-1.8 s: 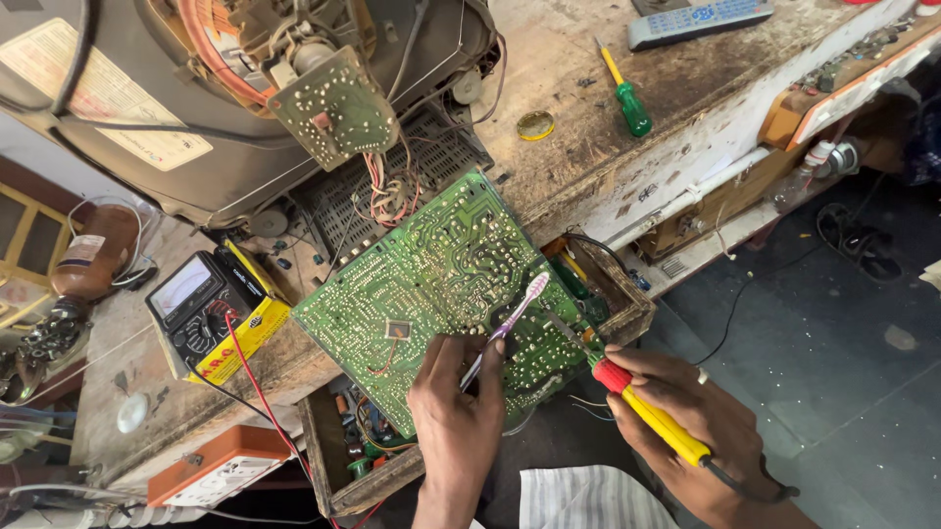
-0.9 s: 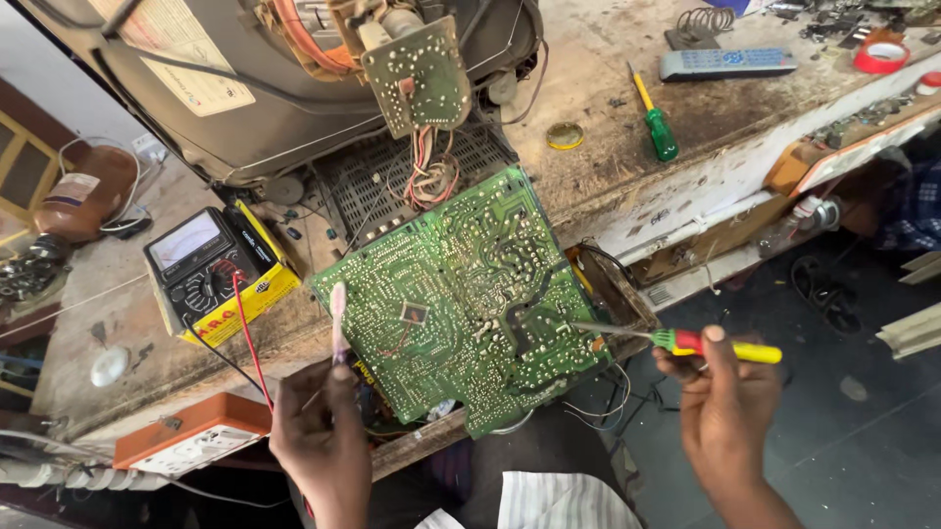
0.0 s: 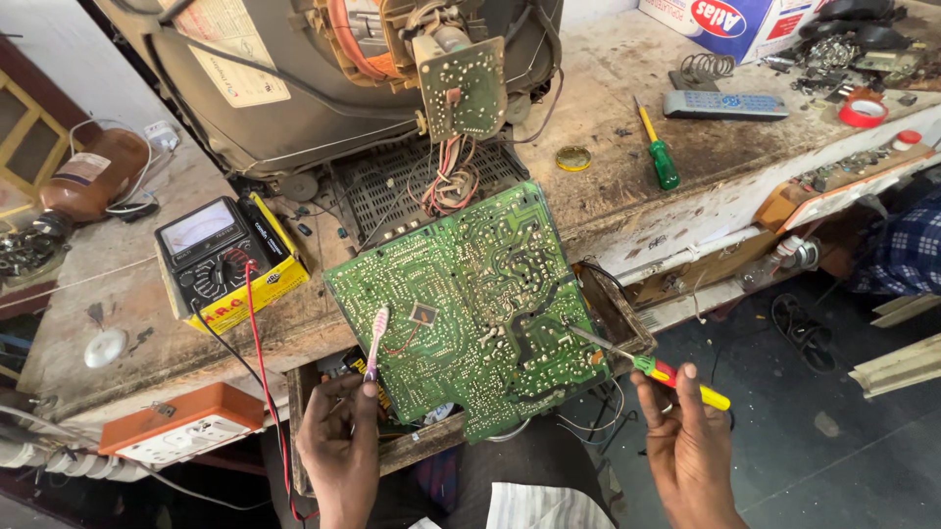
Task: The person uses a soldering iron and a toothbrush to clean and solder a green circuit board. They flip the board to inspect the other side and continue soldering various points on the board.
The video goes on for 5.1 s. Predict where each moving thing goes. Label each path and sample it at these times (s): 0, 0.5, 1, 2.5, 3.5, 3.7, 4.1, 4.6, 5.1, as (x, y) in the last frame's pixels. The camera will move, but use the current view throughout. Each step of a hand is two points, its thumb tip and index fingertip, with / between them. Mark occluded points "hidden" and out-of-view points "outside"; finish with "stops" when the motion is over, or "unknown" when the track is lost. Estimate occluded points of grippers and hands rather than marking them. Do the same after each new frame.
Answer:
pink and purple toothbrush: (372, 364) (384, 367) (388, 373) (341, 367) (373, 375) stops
yellow and red soldering iron: (665, 375) (660, 383) (659, 394) (772, 355) (715, 329) (711, 329) (720, 337) (707, 331) (706, 337)
left hand: (367, 388)/(361, 380) (378, 390)/(371, 382) (382, 396)/(375, 389) (343, 397)/(339, 398) (396, 402)/(377, 385) stops
right hand: (689, 370)/(668, 376) (684, 380)/(667, 381) (682, 391)/(667, 391) (803, 375)/(792, 355) (738, 317)/(730, 317) (735, 317)/(726, 319) (741, 322)/(736, 323) (732, 318)/(723, 324) (735, 325)/(719, 331)

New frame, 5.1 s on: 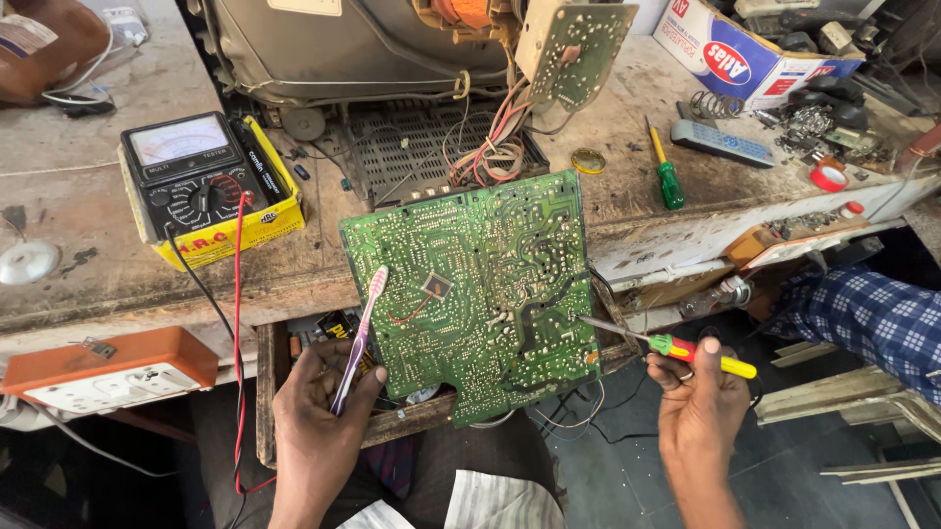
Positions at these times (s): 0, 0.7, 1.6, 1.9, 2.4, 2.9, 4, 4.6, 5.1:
pink and purple toothbrush: (359, 339) (374, 344) (314, 308) (338, 327) (495, 348) (512, 389) (342, 334) stops
yellow and red soldering iron: (682, 350) (676, 348) (656, 395) (639, 407) (625, 415) (687, 429) (676, 219) (664, 188) (647, 428)
large green circuit board: (473, 292) (472, 289) (457, 289) (456, 287) (450, 292) stops
left hand: (378, 373)/(359, 351) (383, 371)/(371, 352) (340, 334)/(335, 321) (332, 345)/(339, 369) (477, 360)/(473, 355) (484, 394)/(482, 393) (330, 357)/(324, 358) stops
right hand: (713, 342)/(694, 346) (705, 343)/(682, 345) (664, 407)/(683, 392) (636, 413)/(654, 399) (621, 427)/(644, 407) (687, 440)/(687, 422) (674, 232)/(696, 217) (674, 204)/(690, 185) (642, 439)/(678, 422)

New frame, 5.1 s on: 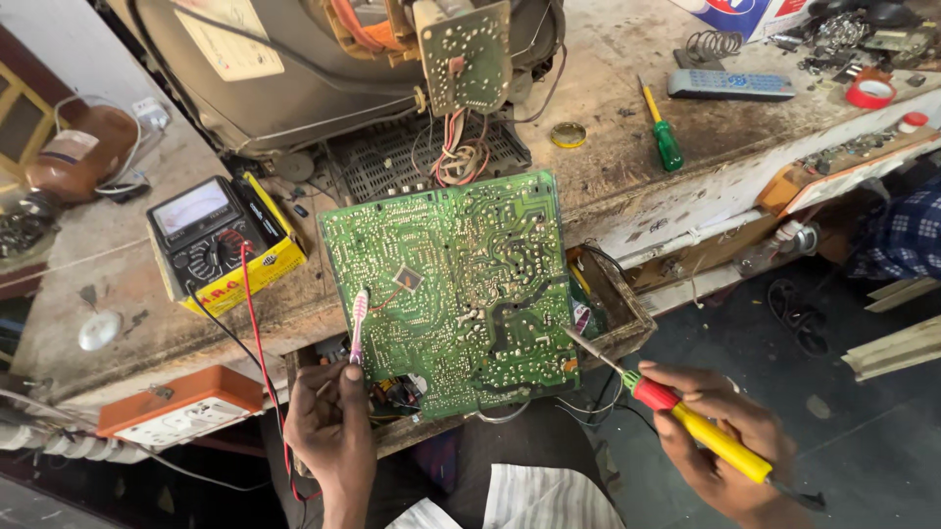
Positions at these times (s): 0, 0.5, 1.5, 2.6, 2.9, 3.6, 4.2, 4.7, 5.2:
pink and purple toothbrush: (356, 350) (355, 352) (515, 320) (339, 347) stops
yellow and red soldering iron: (662, 400) (643, 393) (621, 401) (632, 404) (618, 416) (607, 414) (606, 416) (590, 426) (596, 424)
left hand: (350, 371)/(347, 372) (350, 370)/(345, 370) (492, 337)/(485, 344) (356, 366)/(346, 365) (357, 368)/(350, 370) (360, 370)/(358, 370) (360, 368)/(357, 370) (361, 369)/(359, 365) (360, 369)/(358, 360)
right hand: (660, 411)/(692, 391) (634, 407)/(669, 388) (614, 422)/(638, 410) (627, 413)/(660, 400) (611, 429)/(636, 418) (602, 426)/(621, 412) (599, 426)/(618, 414) (580, 432)/(593, 425) (585, 430)/(599, 425)

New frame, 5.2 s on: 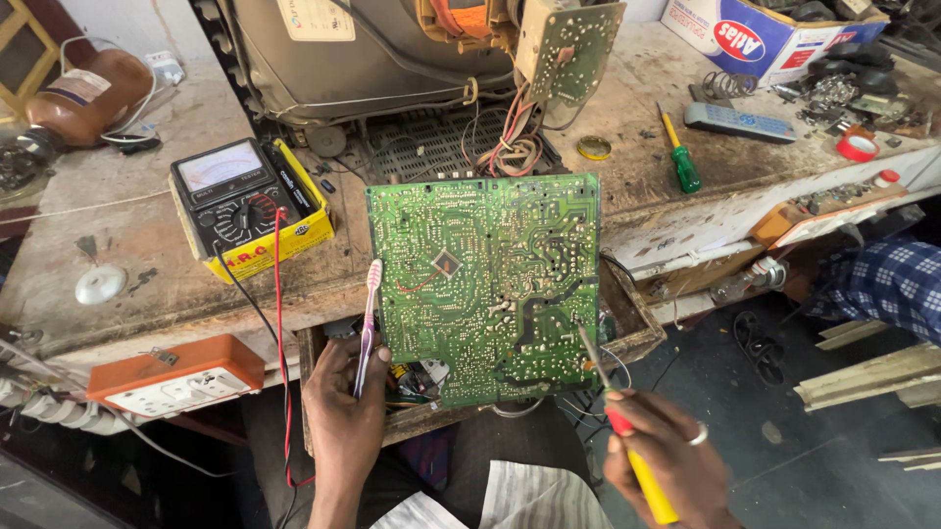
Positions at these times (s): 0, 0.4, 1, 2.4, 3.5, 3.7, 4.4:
pink and purple toothbrush: (366, 329) (367, 328) (367, 328) (368, 328) (477, 348) (534, 328) (473, 357)
yellow and red soldering iron: (622, 422) (639, 414) (627, 417) (738, 322) (634, 225) (639, 228) (738, 306)
left hand: (382, 352)/(379, 343) (383, 351)/(379, 343) (382, 351)/(381, 349) (385, 351)/(375, 347) (465, 364)/(458, 355) (519, 342)/(511, 344) (459, 374)/(453, 374)
right hand: (609, 427)/(626, 422) (629, 420)/(649, 417) (618, 420)/(636, 415) (762, 315)/(810, 288) (632, 194)/(648, 169) (633, 196)/(649, 171) (778, 293)/(791, 293)

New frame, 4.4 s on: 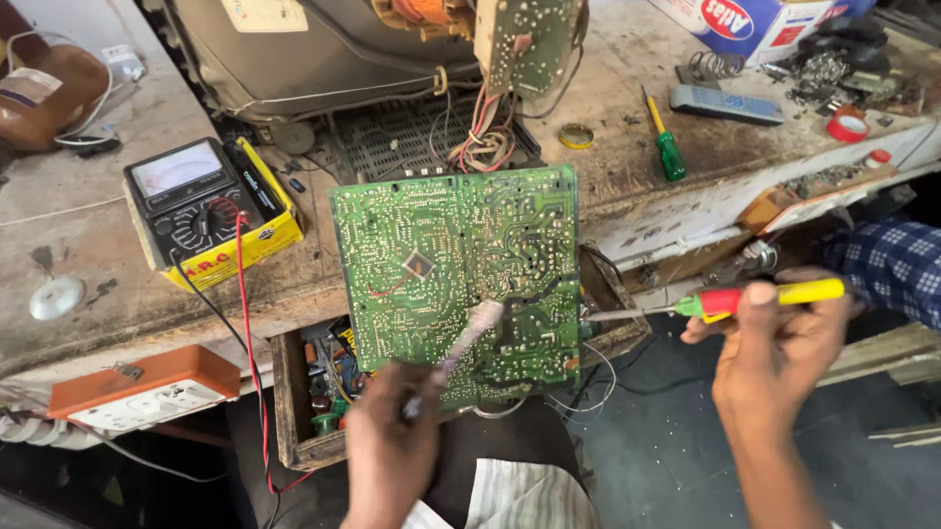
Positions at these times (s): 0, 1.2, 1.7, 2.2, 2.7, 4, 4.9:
pink and purple toothbrush: (450, 360) (393, 351) (419, 352) (494, 337) (495, 337) (361, 337) (346, 338)
yellow and red soldering iron: (720, 301) (673, 309) (671, 311) (670, 311) (669, 313) (735, 249) (631, 125)
left hand: (436, 377)/(430, 377) (383, 369)/(375, 368) (407, 368)/(400, 373) (475, 351)/(468, 352) (477, 353)/(470, 351) (351, 360)/(343, 362) (336, 359)/(331, 361)
right hand: (760, 287)/(774, 287) (704, 299)/(718, 298) (704, 297)/(715, 303) (705, 298)/(717, 305) (703, 295)/(716, 305) (760, 248)/(736, 246) (636, 123)/(646, 122)

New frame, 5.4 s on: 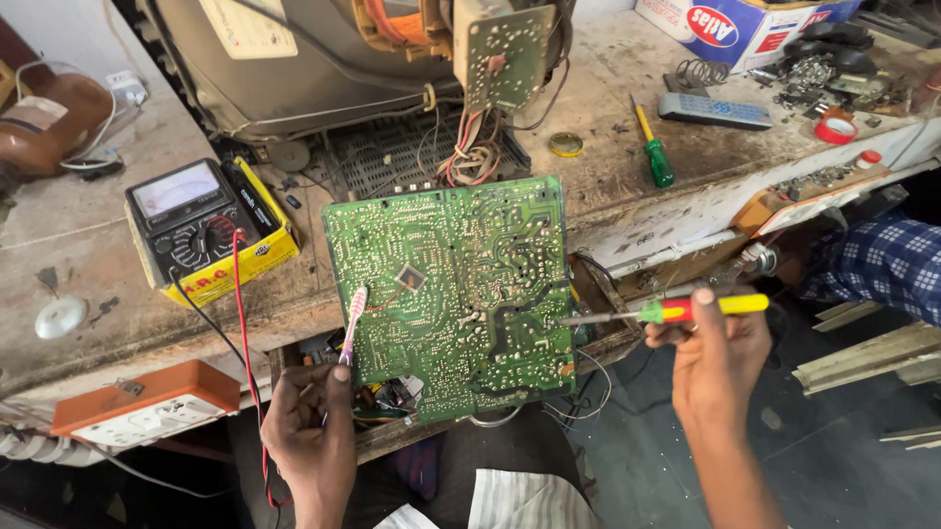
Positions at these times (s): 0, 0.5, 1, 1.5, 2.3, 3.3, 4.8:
pink and purple toothbrush: (347, 350) (350, 349) (457, 341) (515, 323) (403, 357) stops
yellow and red soldering iron: (676, 310) (661, 315) (660, 316) (662, 323) (656, 380) (602, 405) (639, 397)
left hand: (338, 372)/(334, 375) (341, 371)/(335, 374) (442, 356)/(435, 360) (497, 335)/(487, 334) (390, 372)/(380, 379) (400, 376)/(389, 376) (397, 373)/(386, 371)
right hand: (704, 295)/(704, 298) (688, 304)/(694, 302) (685, 302)/(692, 301) (684, 313)/(695, 311) (664, 388)/(706, 383) (593, 421)/(629, 425) (641, 409)/(662, 414)

